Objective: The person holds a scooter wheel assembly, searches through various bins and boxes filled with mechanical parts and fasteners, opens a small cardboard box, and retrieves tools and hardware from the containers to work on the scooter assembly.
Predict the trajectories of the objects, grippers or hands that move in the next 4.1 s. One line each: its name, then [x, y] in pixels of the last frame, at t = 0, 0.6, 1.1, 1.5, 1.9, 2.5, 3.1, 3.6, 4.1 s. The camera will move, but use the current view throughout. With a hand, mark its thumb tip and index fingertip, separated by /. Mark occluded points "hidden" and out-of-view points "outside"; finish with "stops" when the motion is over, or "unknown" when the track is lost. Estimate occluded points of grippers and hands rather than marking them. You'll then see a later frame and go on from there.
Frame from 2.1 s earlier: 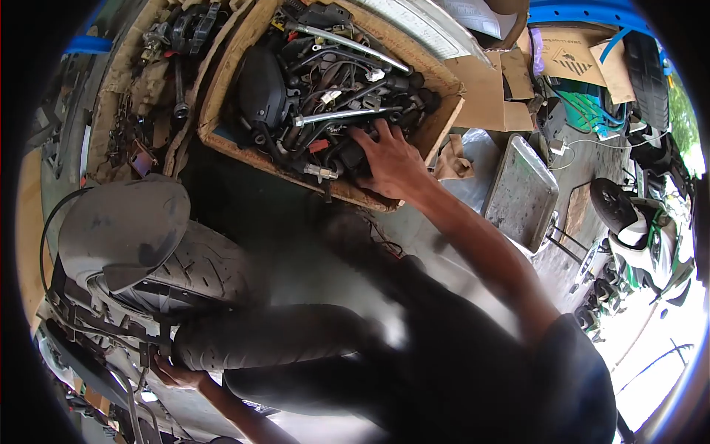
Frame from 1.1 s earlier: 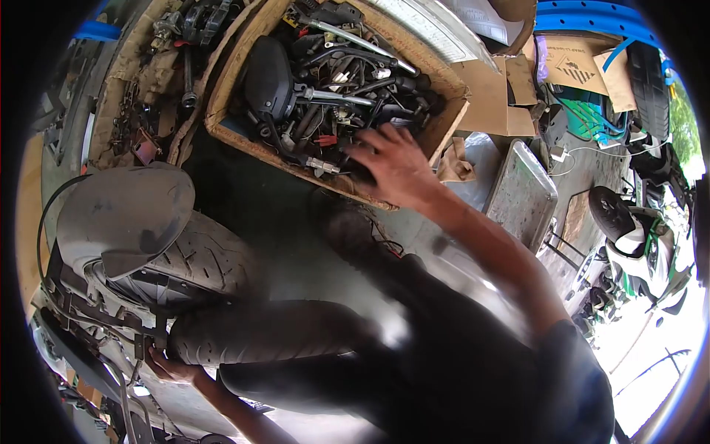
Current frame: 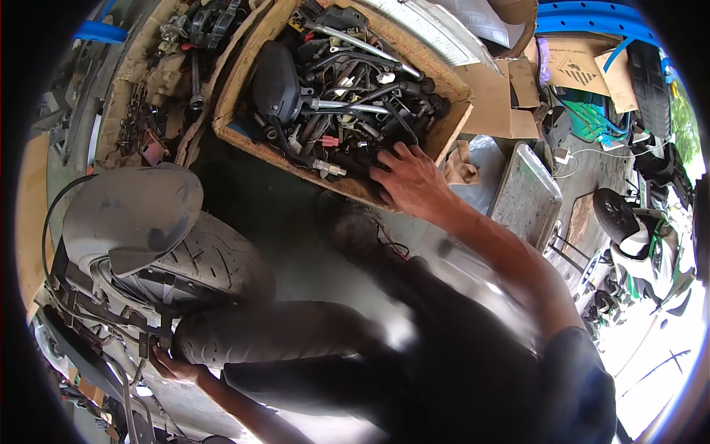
right hand: [385, 190]/[380, 174] [375, 172]/[373, 152] [366, 172]/[366, 147] [387, 196]/[388, 180] [383, 183]/[383, 167] [378, 188]/[378, 165] [375, 176]/[374, 157] [379, 163]/[365, 139] [369, 151]/[367, 139]

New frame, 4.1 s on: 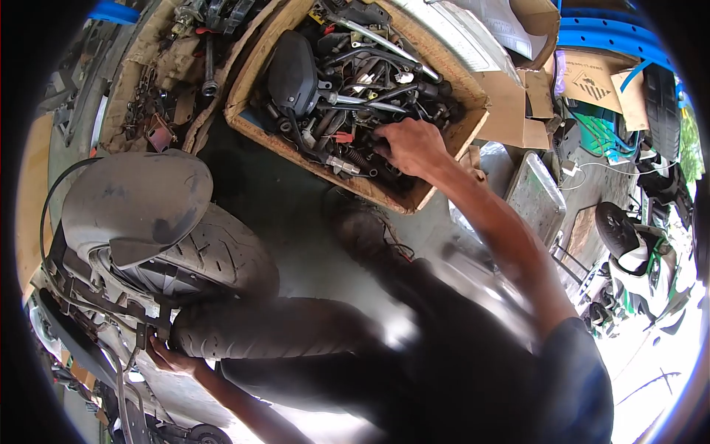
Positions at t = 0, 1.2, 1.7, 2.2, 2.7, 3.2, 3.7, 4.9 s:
long silver socket wrench: [388, 47] [388, 47] [365, 39] [388, 65] [390, 185] stops
right hand: [382, 151]/[381, 138] [364, 67]/[368, 38] [359, 65]/[366, 28] [382, 84]/[400, 67] [416, 171]/[427, 135] [335, 53]/[337, 27] [325, 75]/[338, 52] [285, 99]/[298, 44]

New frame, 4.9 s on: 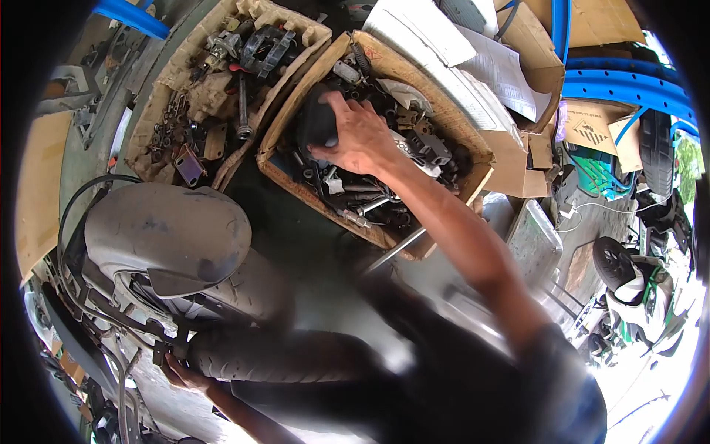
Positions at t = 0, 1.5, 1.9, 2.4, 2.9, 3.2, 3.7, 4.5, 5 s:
black scooter mirror: [318, 120] [319, 122] [319, 122] [319, 122] [319, 122] [319, 122] [319, 122] [327, 108] [388, 120]
right hand: [314, 152]/[327, 99] [378, 140]/[388, 133] [399, 145]/[395, 133] [377, 114]/[378, 93] [406, 161]/[414, 143] [406, 176]/[412, 167] [389, 159]/[400, 137] [318, 134]/[340, 80] [382, 119]/[414, 89]

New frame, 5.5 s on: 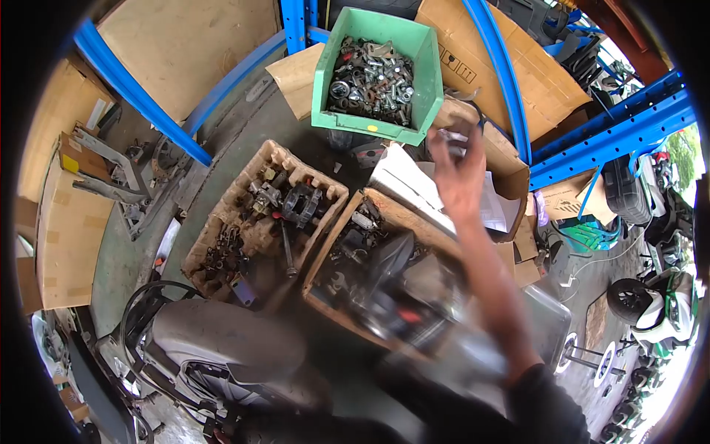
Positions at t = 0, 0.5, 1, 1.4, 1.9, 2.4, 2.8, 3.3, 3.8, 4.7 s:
right hand: [426, 135]/[445, 127] [426, 75]/[414, 79] [432, 102]/[427, 102] [430, 105]/[425, 92] [341, 108]/[343, 60] [379, 93]/[373, 80] [382, 118]/[374, 105] [364, 88]/[350, 68] [405, 58]/[405, 46] [378, 59]/[393, 49]

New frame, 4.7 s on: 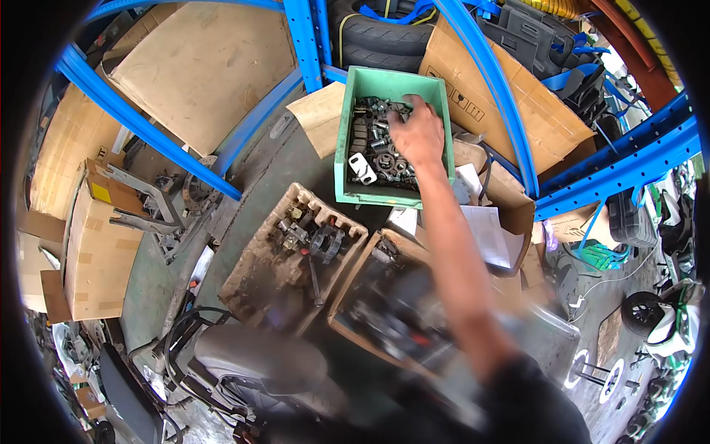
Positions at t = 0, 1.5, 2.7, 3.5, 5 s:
left hand: [244, 433]/[236, 426] [240, 417]/[232, 412] [234, 416]/[228, 409] [246, 438]/[241, 433] unknown
right hand: [389, 118]/[403, 104] [353, 139]/[367, 112] [371, 163]/[390, 146] [449, 167]/[441, 163] unknown

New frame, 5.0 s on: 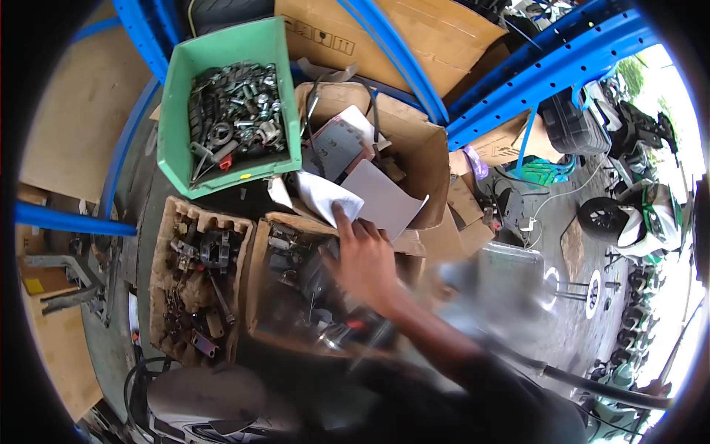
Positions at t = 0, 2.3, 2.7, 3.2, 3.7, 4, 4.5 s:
small cardboard box: hidden [464, 249] [336, 337] [305, 375] [296, 380] [297, 362] [314, 361]
black plastic-wrapped part: hidden [489, 252] [364, 341] [328, 375] [323, 385] [280, 389] [287, 395]

